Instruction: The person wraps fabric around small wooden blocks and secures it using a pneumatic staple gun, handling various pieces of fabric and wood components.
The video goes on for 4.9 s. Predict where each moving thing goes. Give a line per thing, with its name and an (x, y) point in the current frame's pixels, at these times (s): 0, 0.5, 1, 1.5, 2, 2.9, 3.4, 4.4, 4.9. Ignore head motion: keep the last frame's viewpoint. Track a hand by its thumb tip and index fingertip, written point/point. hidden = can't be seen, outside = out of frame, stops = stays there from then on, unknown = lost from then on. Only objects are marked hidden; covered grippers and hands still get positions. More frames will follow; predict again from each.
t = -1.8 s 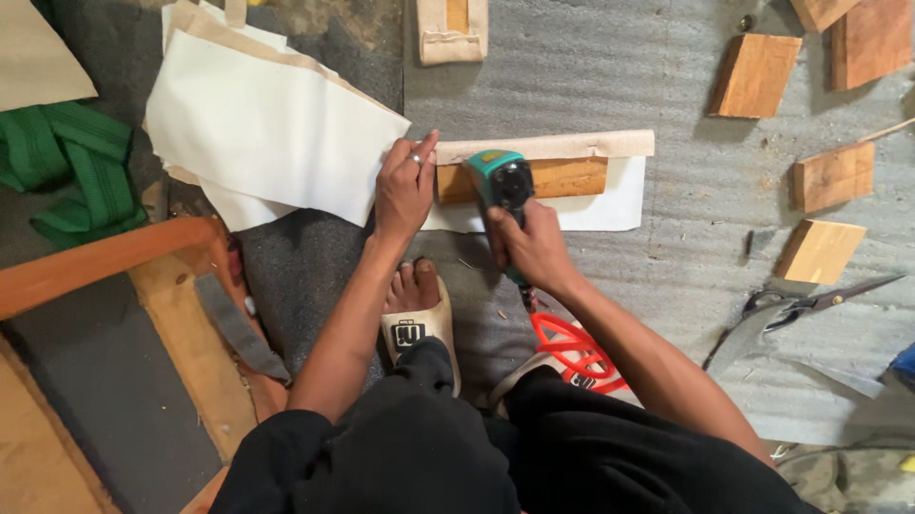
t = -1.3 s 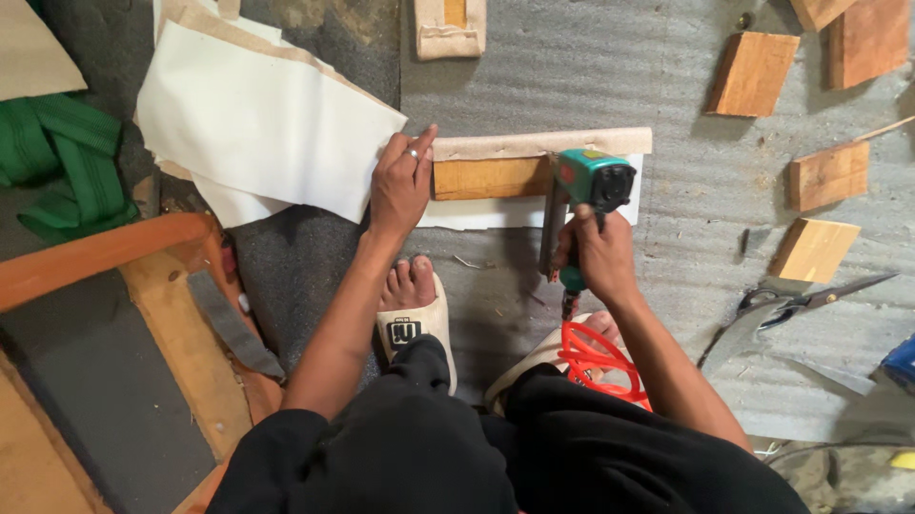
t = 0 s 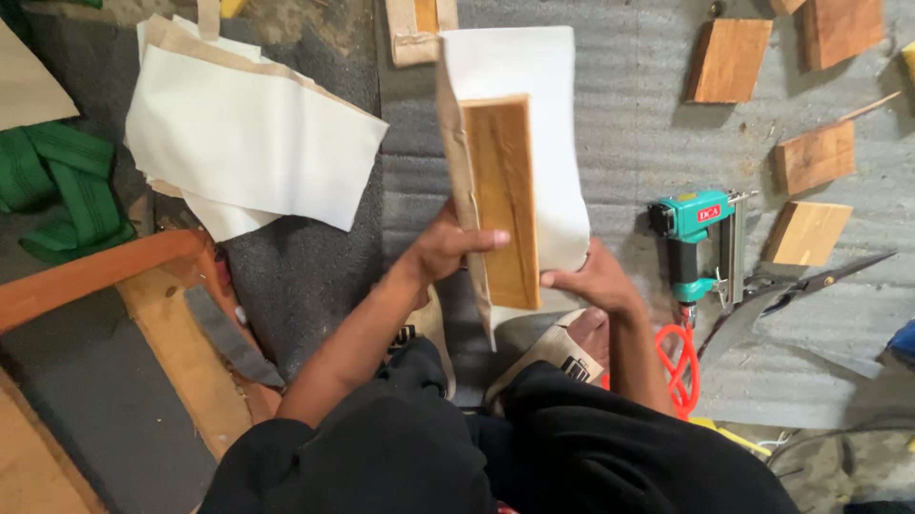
teal pneumatic staple gun: (695, 228) (695, 228) (695, 228) (695, 228) (693, 216) (692, 203) (651, 203) (536, 207) (634, 196)
wooden board wrapped in beige fabric: (503, 197) (493, 188) (504, 211) (517, 206) (551, 182) (551, 178) (553, 183) (558, 179) (546, 185)
left hand: (503, 240)/(514, 193) (407, 171)/(407, 141) (424, 195)/(431, 194) (525, 241)/(562, 174) (570, 199)/(606, 156) (575, 207)/(599, 155) (517, 190)/(547, 157) (462, 190)/(458, 192) (460, 186)/(458, 189)
right hand: (540, 280)/(540, 238) (577, 231)/(582, 215) (575, 192)/(581, 196) (592, 204)/(584, 194) (675, 260)/(727, 218) (671, 220)/(670, 225) (630, 216)/(631, 244) (533, 240)/(549, 241) (618, 215)/(624, 228)

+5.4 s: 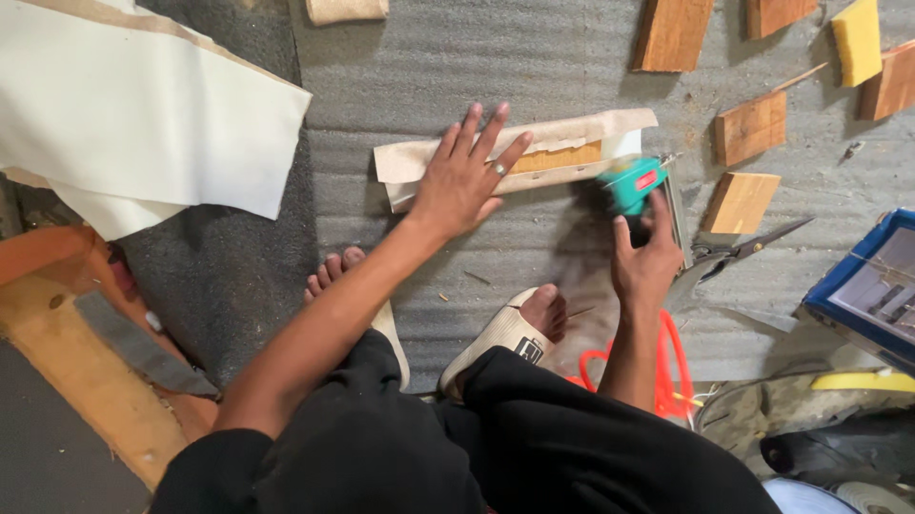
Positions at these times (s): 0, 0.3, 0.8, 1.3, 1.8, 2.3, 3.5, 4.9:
teal pneumatic staple gun: (638, 190) (643, 190) (643, 190) (643, 190) (643, 190) (643, 190) (643, 190) (584, 202)
wooden board wrapped in beige fabric: (518, 157) (513, 174) (572, 207) (584, 225) (565, 224) (561, 224) (572, 199) (558, 150)
left hand: (506, 203)/(528, 134) (491, 225)/(509, 153) (539, 228)/(540, 142) (544, 229)/(572, 173) (536, 244)/(586, 209) (535, 250)/(597, 236) (585, 228)/(637, 167) (530, 172)/(575, 78)
right hand: (625, 218)/(664, 195) (606, 197)/(596, 195) (583, 219)/(592, 205) (611, 253)/(607, 203) (594, 246)/(588, 217) (593, 255)/(596, 244) (572, 204)/(585, 174) (563, 219)/(571, 199)

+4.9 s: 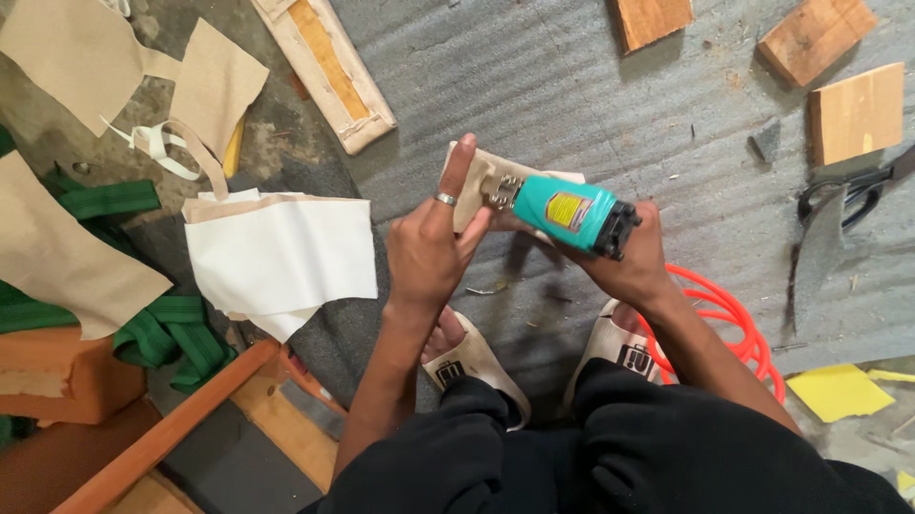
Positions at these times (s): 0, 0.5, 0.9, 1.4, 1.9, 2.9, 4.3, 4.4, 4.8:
teal pneumatic staple gun: (569, 214) (553, 238) (634, 193) (669, 174) (669, 193) stops
wooden board wrapped in beige fabric: (493, 188) (508, 193) (502, 242) (459, 208) (523, 190) (511, 251) (525, 227) (529, 224) (530, 201)
left hand: (491, 210)/(462, 137) (494, 244)/(447, 140) (478, 255)/(438, 203) (380, 277)/(355, 234) (484, 281)/(472, 240) (471, 273)/(483, 207) (514, 246)/(567, 241) (518, 275)/(571, 251) (553, 234)/(564, 169)
right hand: (550, 237)/(556, 216) (557, 264)/(569, 244) (628, 209)/(648, 183) (668, 208)/(697, 157) (571, 206)/(564, 199) (562, 248)/(542, 229) (546, 255)/(545, 200) (550, 246)/(549, 204) (564, 215)/(568, 166)

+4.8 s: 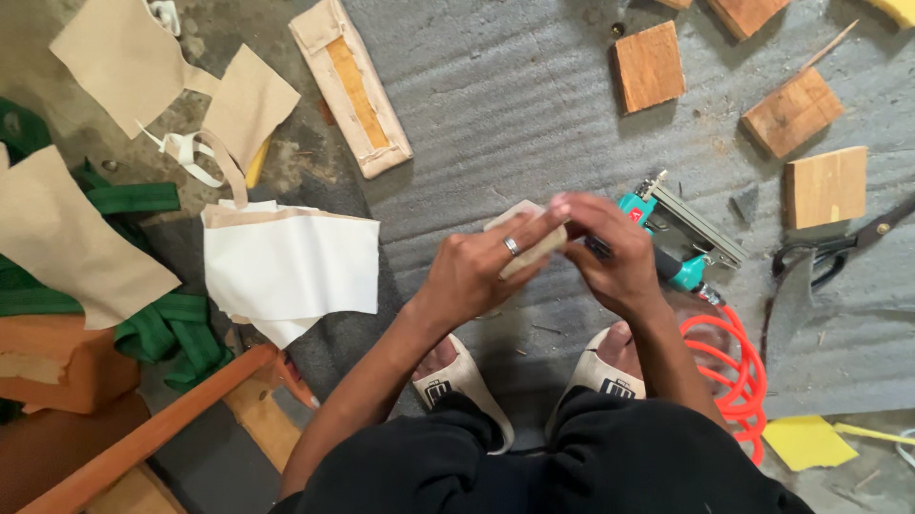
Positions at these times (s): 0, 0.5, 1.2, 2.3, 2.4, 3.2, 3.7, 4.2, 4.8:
teal pneumatic staple gun: (652, 228) (629, 240) (571, 255) (670, 239) (685, 258) (670, 300) (664, 279) stops
wooden board wrapped in beige fabric: (529, 237) (504, 221) (505, 217) (473, 232) (440, 223) (350, 86) stops
beige fabric piece with white backing: (292, 266) (292, 266) (292, 266) (292, 266) (292, 266) (306, 267) (312, 265) (535, 249) (561, 241)
left hand: (546, 265)/(557, 208) (504, 227)/(502, 166) (497, 233)/(483, 168) (430, 234)/(407, 202) (379, 217)/(349, 186) (357, 238)/(353, 217) (358, 247)/(349, 245) (484, 254)/(469, 194) (481, 253)/(462, 197)
right hand: (559, 252)/(564, 211) (637, 279)/(658, 226) (553, 275)/(563, 249) (673, 269)/(691, 242) (680, 289)/(705, 260) (664, 329)/(711, 277) (668, 282)/(694, 257) (597, 231)/(605, 216) (655, 101)/(688, 50)

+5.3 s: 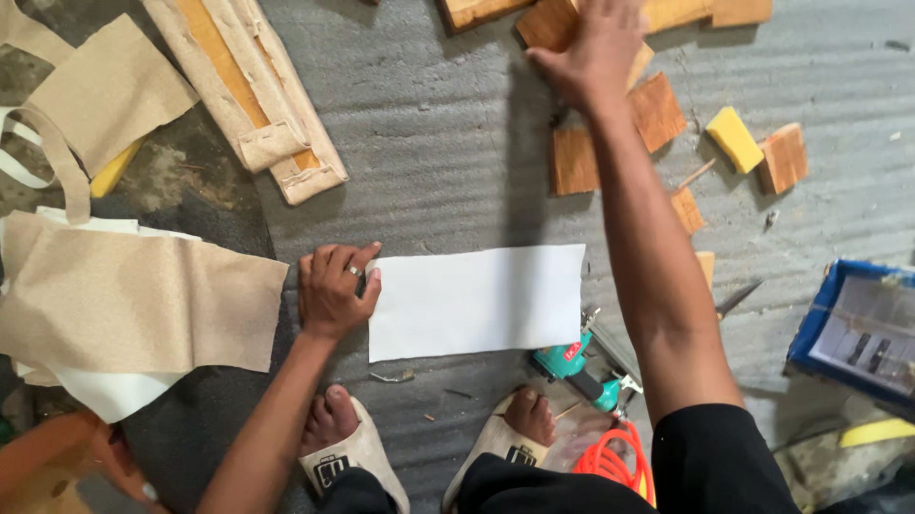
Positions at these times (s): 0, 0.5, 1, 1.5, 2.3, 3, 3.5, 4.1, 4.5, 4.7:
teal pneumatic staple gun: (572, 360) (572, 360) (572, 360) (572, 360) (572, 360) (572, 360) (568, 347) (603, 319) (565, 298) (558, 300)
long wooden board: (681, 11) outside (612, 62) (675, 162) (489, 301) (485, 301) (477, 305) stops
left hand: (376, 272)/(376, 247) (372, 269)/(374, 241) (372, 270)/(373, 244) (375, 271)/(372, 248) (389, 263)/(390, 245) (448, 259)/(434, 243) (452, 288)/(480, 274) (494, 325)/(511, 271) (489, 320)/(505, 268) (467, 325)/(466, 263)
right hand: (530, 47)/outside (596, 23)/outside (563, 117)/(575, 32) (686, 189)/(692, 165) (455, 284)/(440, 268) (499, 314)/(485, 267) (576, 367)/(596, 338) (602, 340)/(597, 358) (563, 309)/(566, 332) (559, 312)/(561, 332)

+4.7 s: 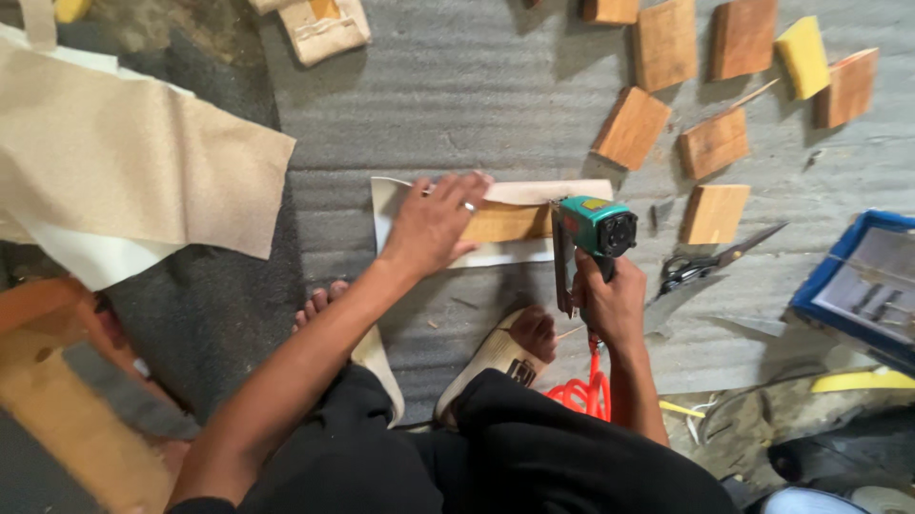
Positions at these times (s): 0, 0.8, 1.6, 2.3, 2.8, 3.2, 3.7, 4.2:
teal pneumatic staple gun: (595, 231) (482, 225) (597, 268) (542, 253) (540, 249) (536, 245) (495, 254) (461, 260)
beige fabric piece with white backing: (486, 221) (484, 223) (484, 222) (488, 222) (487, 218) (489, 215) (488, 195) (485, 195)
long wooden board: (493, 223) (484, 224) (488, 222) (493, 220) (491, 218) (492, 215) (496, 199) (490, 201)
left hand: (476, 252)/(489, 183) (425, 256)/(416, 195) (445, 277)/(447, 254) (446, 266)/(444, 264) (447, 265)/(438, 263) (453, 234)/(454, 226) (447, 215)/(439, 206) (411, 222)/(397, 228)
right hand: (581, 249)/(577, 272) (487, 246)/(502, 259) (584, 289)/(583, 299) (535, 281)/(551, 285) (534, 278)/(549, 286) (534, 278)/(550, 270) (510, 287)/(519, 261) (485, 294)/(491, 262)

